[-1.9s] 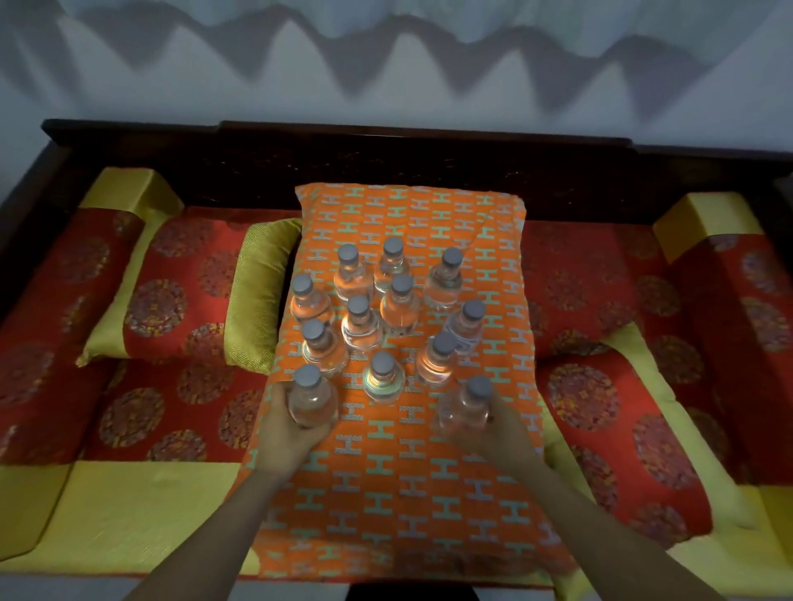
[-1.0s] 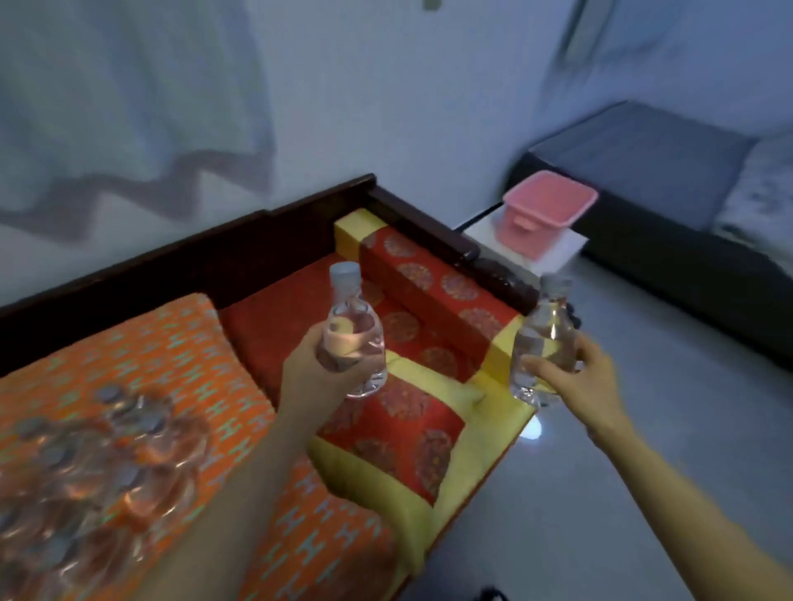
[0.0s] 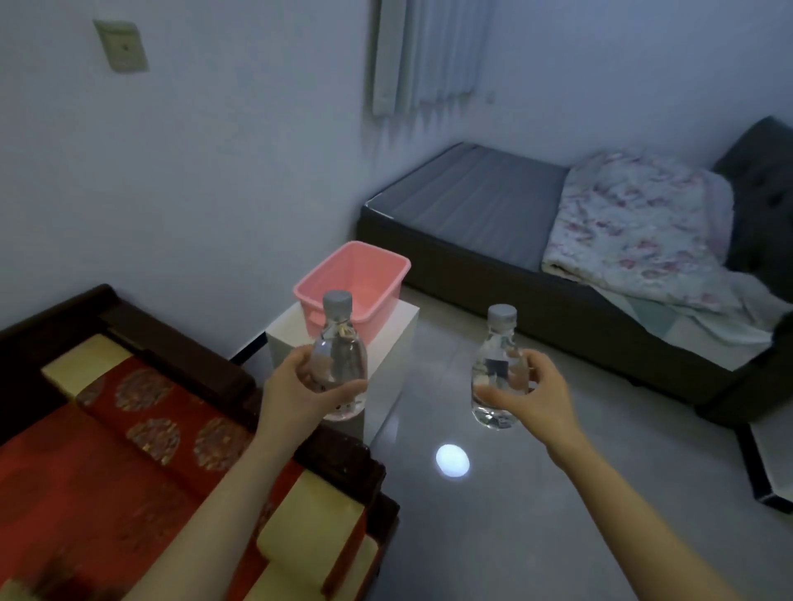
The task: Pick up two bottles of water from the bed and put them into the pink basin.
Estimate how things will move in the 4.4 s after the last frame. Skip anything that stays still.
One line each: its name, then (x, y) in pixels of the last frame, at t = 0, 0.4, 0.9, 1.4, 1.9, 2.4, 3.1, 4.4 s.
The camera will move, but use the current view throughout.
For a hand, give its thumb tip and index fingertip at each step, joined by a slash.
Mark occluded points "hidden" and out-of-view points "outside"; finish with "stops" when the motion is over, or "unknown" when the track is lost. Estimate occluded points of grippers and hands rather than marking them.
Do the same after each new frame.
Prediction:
clear water bottle with grey cap: (338, 361) (397, 282) (407, 243) (361, 237) (352, 277) (350, 289) (349, 281) hidden
clear water bottle with grey cap: (498, 371) (511, 286) (483, 228) (405, 215) (365, 263) (361, 277) (362, 271) hidden
left hand: (364, 387)/(336, 360) (417, 299)/(391, 281) (427, 258)/(402, 242) (379, 245)/(354, 232) (365, 279)/(344, 276) (361, 290)/(341, 287) (360, 285)/(340, 282) outside
right hand: (476, 392)/(500, 355) (495, 303)/(512, 275) (477, 243)/(480, 221) (403, 226)/(402, 209) (362, 272)/(364, 262) (365, 285)/(369, 282) (373, 282)/(370, 278) (266, 396)/(213, 385)

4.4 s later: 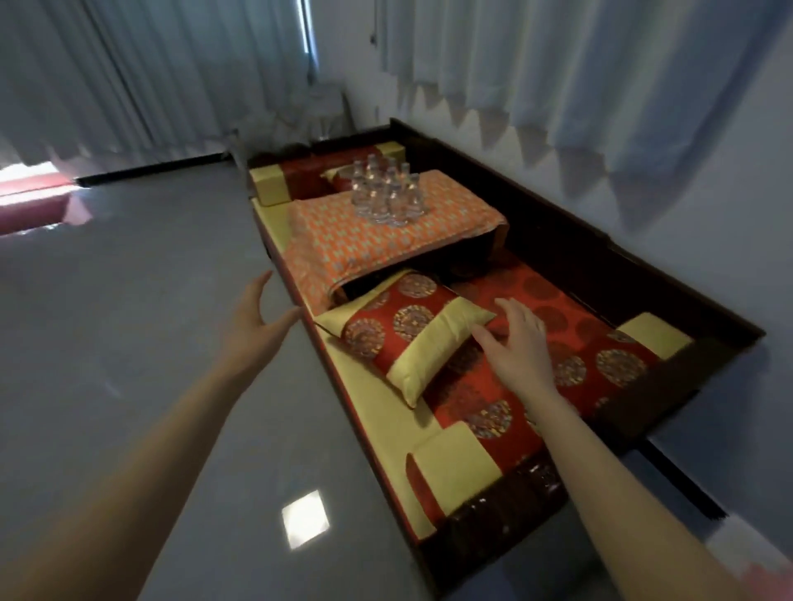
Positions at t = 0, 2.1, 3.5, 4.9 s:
clear water bottle with grey cap: hidden (338, 158) (355, 143) (407, 339)
clear water bottle with grey cap: hidden (343, 176) (339, 166) (265, 528)
left hand: (298, 307)/(268, 270) (320, 162)/(327, 156) (347, 150)/(362, 151) (378, 354)/(429, 351)
right hand: (476, 325)/(497, 297) (331, 178)/(354, 174) (335, 167)/(343, 165) (277, 482)/(263, 580)

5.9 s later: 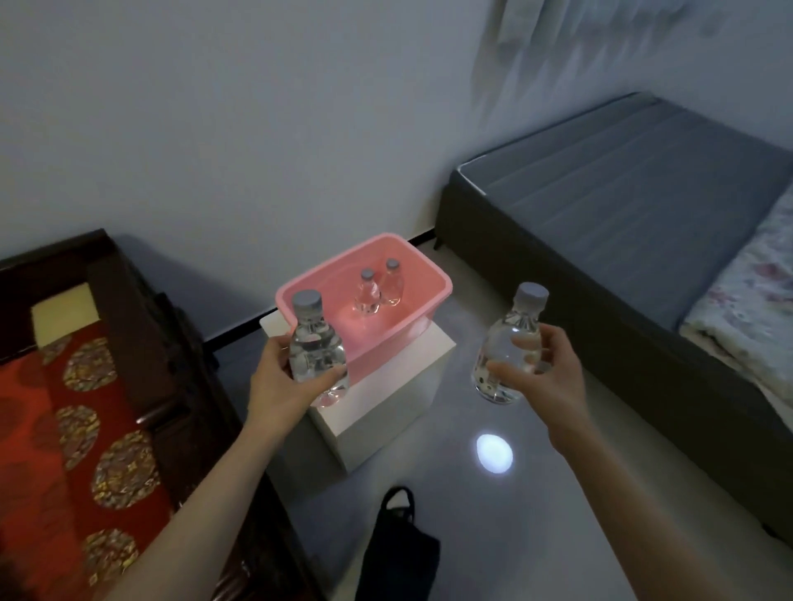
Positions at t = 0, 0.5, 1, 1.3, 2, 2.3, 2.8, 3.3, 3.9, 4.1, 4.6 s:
clear water bottle with grey cap: (317, 351) (344, 263) (352, 296) (349, 299) (349, 284) (348, 281) (350, 267) (373, 237) hidden hidden hidden
clear water bottle with grey cap: (511, 347) (443, 242) (392, 279) (388, 297) (388, 291) (399, 285) (399, 269) (424, 232) hidden hidden hidden
left hand: (345, 372)/(305, 341) (368, 283)/(337, 266) (369, 308)/(346, 292) (364, 309)/(344, 294) (354, 286)/(350, 282) (352, 285)/(348, 282) (359, 269)/(347, 262) (243, 226)/(192, 208) unknown
right hand: (486, 366)/(521, 327) (431, 265)/(446, 236) (382, 292)/(390, 274) (384, 312)/(389, 291) (389, 288)/(386, 286) (402, 279)/(399, 277) (390, 263)/(389, 255) (308, 164)/(296, 147) outside outside unknown

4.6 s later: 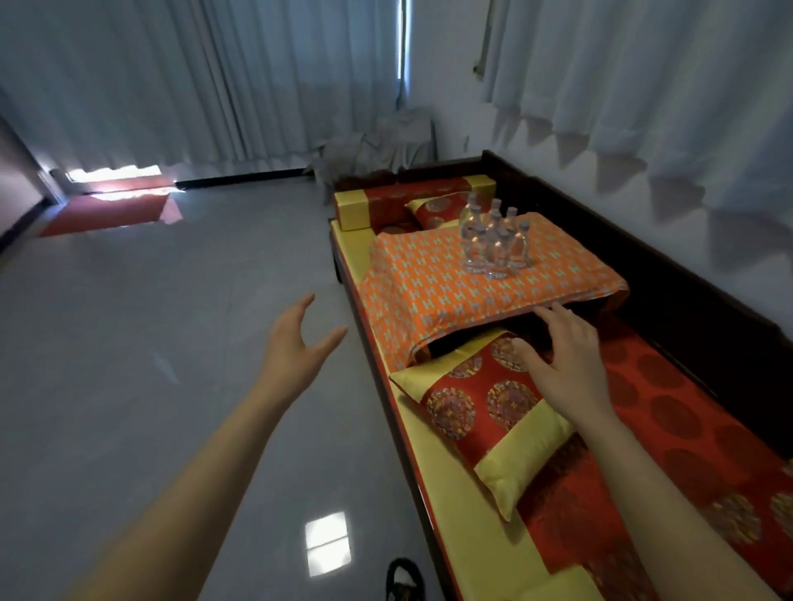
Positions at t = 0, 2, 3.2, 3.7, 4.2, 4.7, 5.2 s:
clear water bottle with grey cap: hidden (458, 190) (479, 179) (483, 202) (496, 287) (651, 475) outside
clear water bottle with grey cap: hidden (464, 212) (468, 202) (440, 232) (391, 349) outside hidden
left hand: (344, 325)/(310, 291) (444, 196)/(455, 186) (471, 183)/(480, 177) (469, 201)/(491, 199) (467, 284)/(510, 284) (615, 477)/(680, 478) outside
right hand: (516, 339)/(538, 307) (466, 231)/(479, 231) (460, 218)/(481, 216) (440, 241)/(456, 244) (405, 352)/(421, 381) outside unknown

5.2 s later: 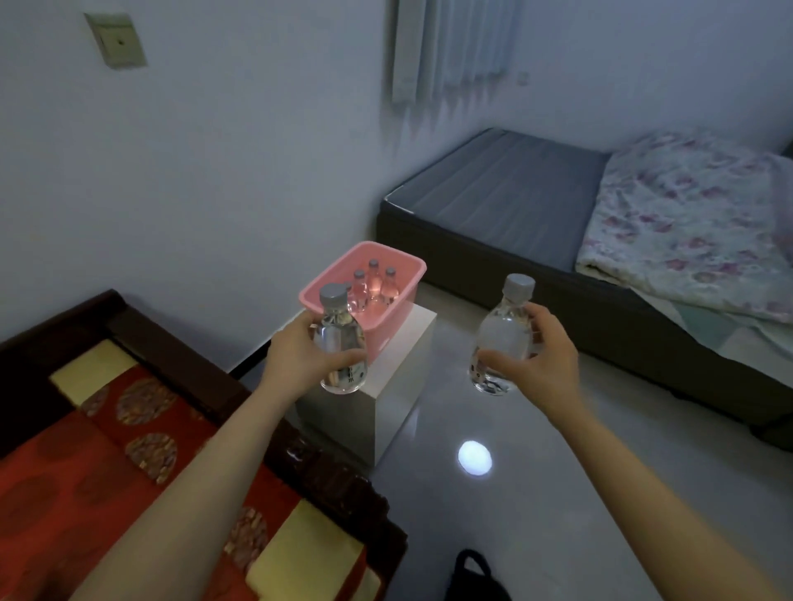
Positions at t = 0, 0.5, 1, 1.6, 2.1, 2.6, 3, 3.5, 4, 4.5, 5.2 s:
clear water bottle with grey cap: (338, 342) (368, 268) (350, 260) (347, 297) (335, 310) (335, 296) (338, 294) hidden hidden hidden hidden
clear water bottle with grey cap: (504, 338) (483, 226) (409, 210) (374, 275) (375, 292) (374, 280) (373, 271) (387, 234) hidden hidden hidden
left hand: (365, 354)/(334, 327) (392, 272)/(360, 257) (368, 265)/(345, 254) (359, 296)/(340, 296) (348, 309)/(322, 309) (338, 299)/(334, 295) (344, 295)/(334, 291) (287, 254)/(258, 248) (312, 508)/(228, 568) outside unknown
right hand: (477, 353)/(510, 304) (467, 247)/(479, 217) (403, 233)/(406, 214) (375, 287)/(373, 275) (382, 296)/(372, 289) (380, 278)/(372, 280) (375, 276)/(362, 274) (315, 207)/(302, 202) (273, 308)/(231, 302) (167, 577)/(108, 584) unknown

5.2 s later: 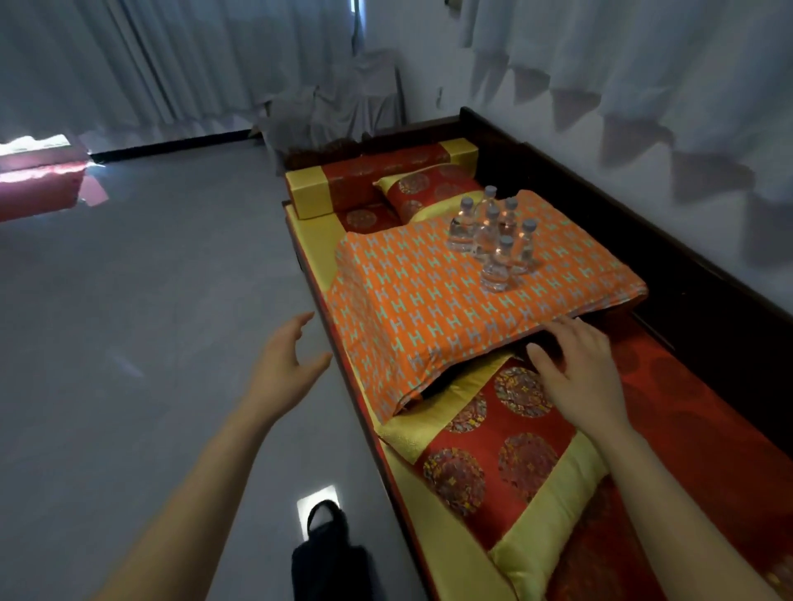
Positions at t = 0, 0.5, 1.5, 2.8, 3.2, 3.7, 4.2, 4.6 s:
clear water bottle with grey cap: (463, 226) (463, 226) (463, 226) (468, 204) (495, 230) (510, 326) (575, 562) outside
clear water bottle with grey cap: (498, 265) (498, 265) (498, 270) (500, 271) (521, 325) (479, 545) outside hidden
left hand: (329, 352)/(309, 311) (317, 240)/(311, 215) (414, 201)/(426, 190) (461, 202)/(471, 196) (474, 227)/(498, 221) (473, 326)/(517, 323) (517, 573)/(578, 567) outside
right hand: (531, 343)/(543, 323) (455, 258)/(479, 250) (485, 242)/(519, 234) (481, 234)/(505, 244) (496, 278)/(527, 289) (450, 448)/(479, 504) outside unknown

